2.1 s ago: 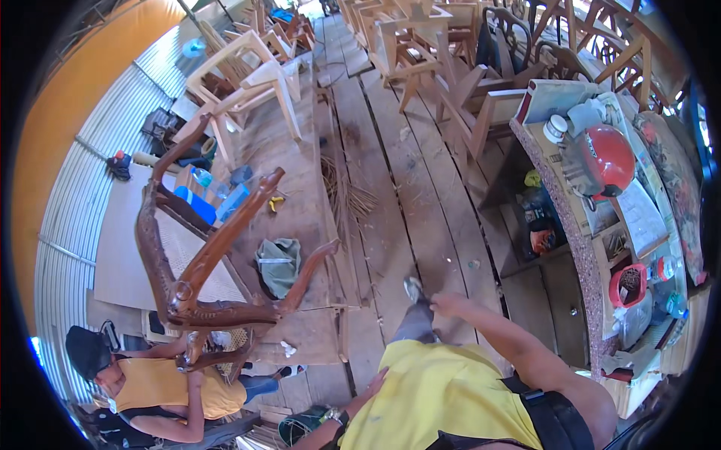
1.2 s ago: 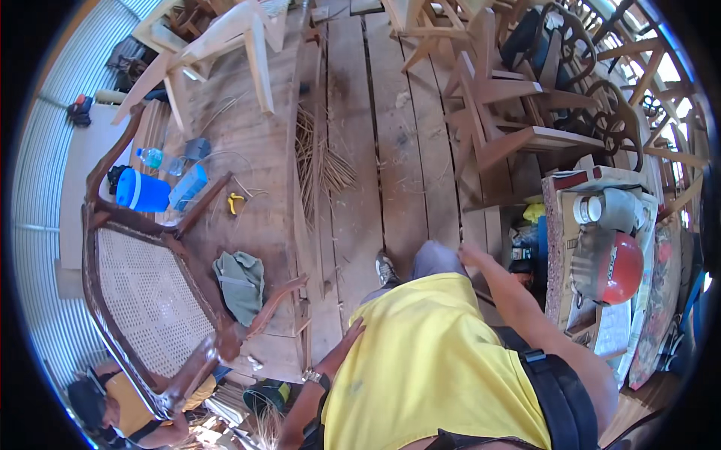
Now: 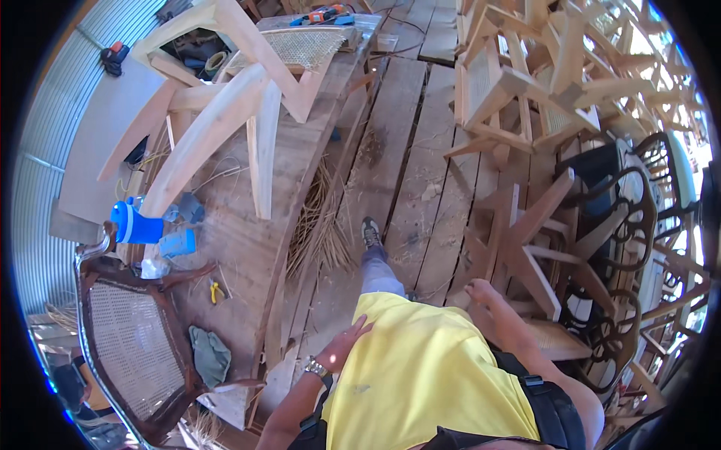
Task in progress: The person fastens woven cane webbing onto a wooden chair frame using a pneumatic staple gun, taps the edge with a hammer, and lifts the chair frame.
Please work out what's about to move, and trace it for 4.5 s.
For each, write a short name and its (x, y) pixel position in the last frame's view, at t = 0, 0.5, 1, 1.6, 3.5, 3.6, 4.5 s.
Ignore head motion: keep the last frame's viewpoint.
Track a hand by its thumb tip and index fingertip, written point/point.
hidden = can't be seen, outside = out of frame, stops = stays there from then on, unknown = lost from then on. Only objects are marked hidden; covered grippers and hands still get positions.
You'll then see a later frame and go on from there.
orange and black pneumatic staple gun: (323, 15) (323, 15) (323, 15) (323, 15) (316, 17) (318, 18) outside
left hand: (364, 351)/(371, 326) (342, 264)/(349, 230) (373, 88)/(348, 68) (302, 45)/(276, 52) (336, 71)/(341, 72) (336, 70)/(340, 70) (349, 58)/(355, 60)
right hand: (465, 287)/(469, 286) (469, 196)/(473, 200) (455, 156)/(459, 162) (469, 101)/(471, 107) (339, 23)/(328, 21) (337, 23)/(327, 22) (343, 4)/(342, 4)

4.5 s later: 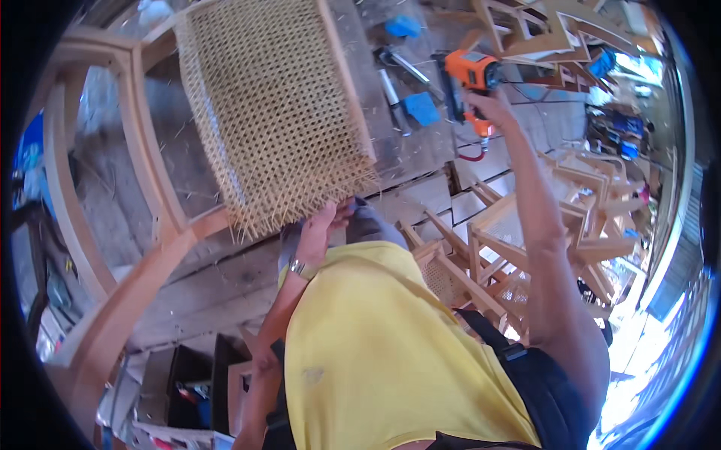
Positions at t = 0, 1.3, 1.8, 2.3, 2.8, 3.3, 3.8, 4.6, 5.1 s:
orange and black pneumatic staple gun: (470, 77) (364, 182) (341, 173) (320, 170) (308, 165) (302, 158) (289, 159) (303, 156) (273, 164)
left hand: (328, 202)/(341, 195) (311, 191)/(336, 193) (338, 201)/(342, 197) (335, 203)/(332, 181) (337, 203)/(334, 186) (342, 203)/(336, 187) (343, 205)/(339, 188) (334, 208)/(341, 199) (318, 201)/(324, 210)
right hand: (468, 97)/(469, 93) (385, 213)/(387, 214) (368, 214)/(369, 197) (354, 209)/(360, 203) (348, 206)/(349, 191) (349, 202)/(352, 180) (340, 203)/(341, 184) (353, 198)/(363, 185) (329, 203)/(343, 187)

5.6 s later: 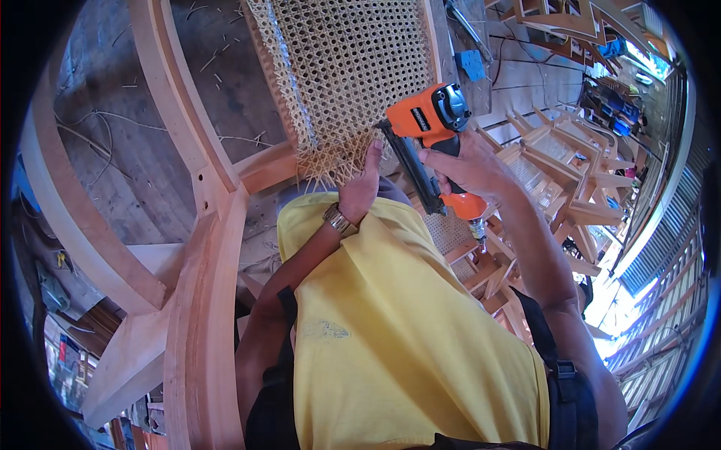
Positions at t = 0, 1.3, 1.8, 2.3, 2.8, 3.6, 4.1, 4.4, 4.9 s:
orange and black pneumatic staple gun: (426, 123) (409, 131) (408, 129) (402, 133) (399, 134) (391, 136) (390, 136) (386, 141) (384, 141)
left hand: (379, 151)/(368, 136) (367, 153)/(364, 147) (367, 152)/(363, 145) (365, 159)/(362, 153) (352, 160)/(353, 156) (352, 159)/(350, 149) (351, 175)/(353, 165) (331, 171)/(332, 161) (337, 162)/(332, 154)
right hand: (424, 159)/(419, 138) (409, 168)/(412, 159) (408, 169)/(410, 163) (408, 169)/(404, 146) (400, 174)/(401, 156) (394, 175)/(393, 162) (397, 173)/(391, 151) (393, 182)/(389, 162) (384, 184)/(384, 169)

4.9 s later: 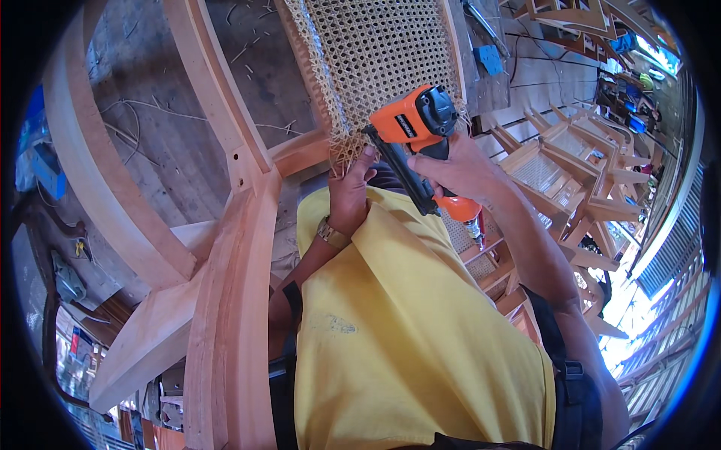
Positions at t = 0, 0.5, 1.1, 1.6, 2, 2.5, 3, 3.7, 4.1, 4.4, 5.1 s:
orange and black pneumatic staple gun: (413, 126) (409, 126) (411, 127) (402, 128) (402, 127) (396, 132) (490, 130) (461, 118) (482, 119) (492, 116) (477, 110)
left hand: (367, 149)/(361, 141) (367, 149)/(363, 141) (344, 154)/(348, 147) (365, 154)/(361, 151) (365, 153)/(361, 148) (360, 170)/(359, 156) (399, 157)/(404, 151) (406, 136)/(410, 141) (427, 160)/(434, 152) (431, 139)/(439, 143) (435, 123)/(441, 136)
right hand: (414, 166)/(413, 153) (409, 164)/(408, 150) (419, 163)/(414, 145) (407, 166)/(406, 151) (403, 167)/(400, 156) (407, 167)/(408, 154) (480, 157)/(482, 138) (459, 146)/(459, 126) (477, 146)/(475, 132) (485, 142)/(485, 131) (476, 138)/(469, 122)

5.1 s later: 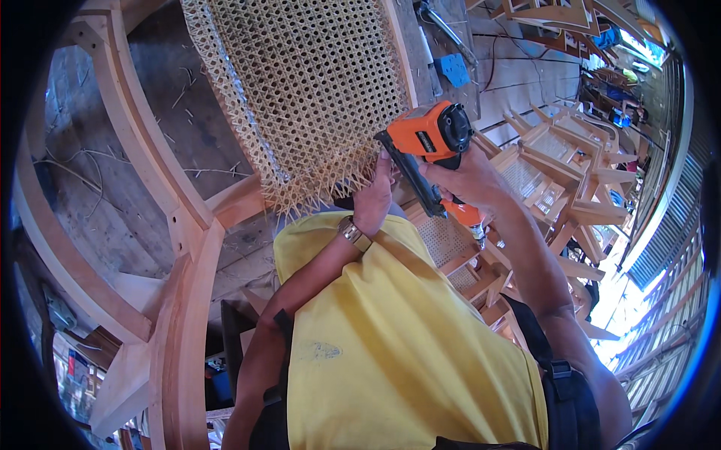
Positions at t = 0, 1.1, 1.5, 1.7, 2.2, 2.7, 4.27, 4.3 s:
left hand: (385, 153)/(396, 163) (385, 159)/(393, 169) (390, 178)/(381, 158) (387, 179)/(382, 157) (389, 179)/(381, 155) (391, 168)/(382, 149) (388, 163)/(391, 153) (388, 162)/(392, 153)

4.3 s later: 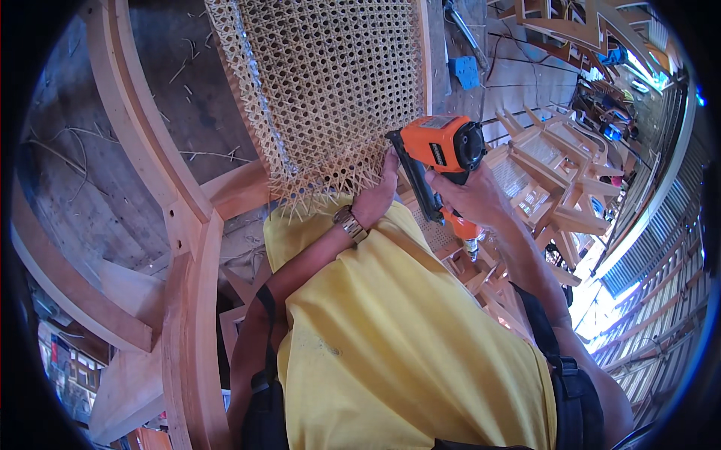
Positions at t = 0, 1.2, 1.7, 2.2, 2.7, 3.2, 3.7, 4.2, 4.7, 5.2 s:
orange and black pneumatic staple gun: (440, 150) (469, 135) (452, 138) (450, 133) (447, 138) (464, 137) (458, 136) (469, 135) (461, 139) (461, 136)
left hand: (394, 159)/(396, 149) (410, 148)/(415, 158) (404, 156)/(403, 146) (405, 153)/(403, 142) (406, 169)/(402, 159) (411, 146)/(419, 160) (415, 151)/(410, 141) (418, 165)/(417, 166) (417, 144)/(420, 157) (418, 160)/(420, 135)
right hand: (431, 177)/(434, 162) (461, 165)/(463, 152) (444, 172)/(446, 156) (444, 168)/(439, 154) (448, 169)/(442, 145) (455, 167)/(459, 154) (456, 170)/(450, 149) (467, 166)/(463, 142) (462, 169)/(457, 149) (462, 167)/(456, 146)

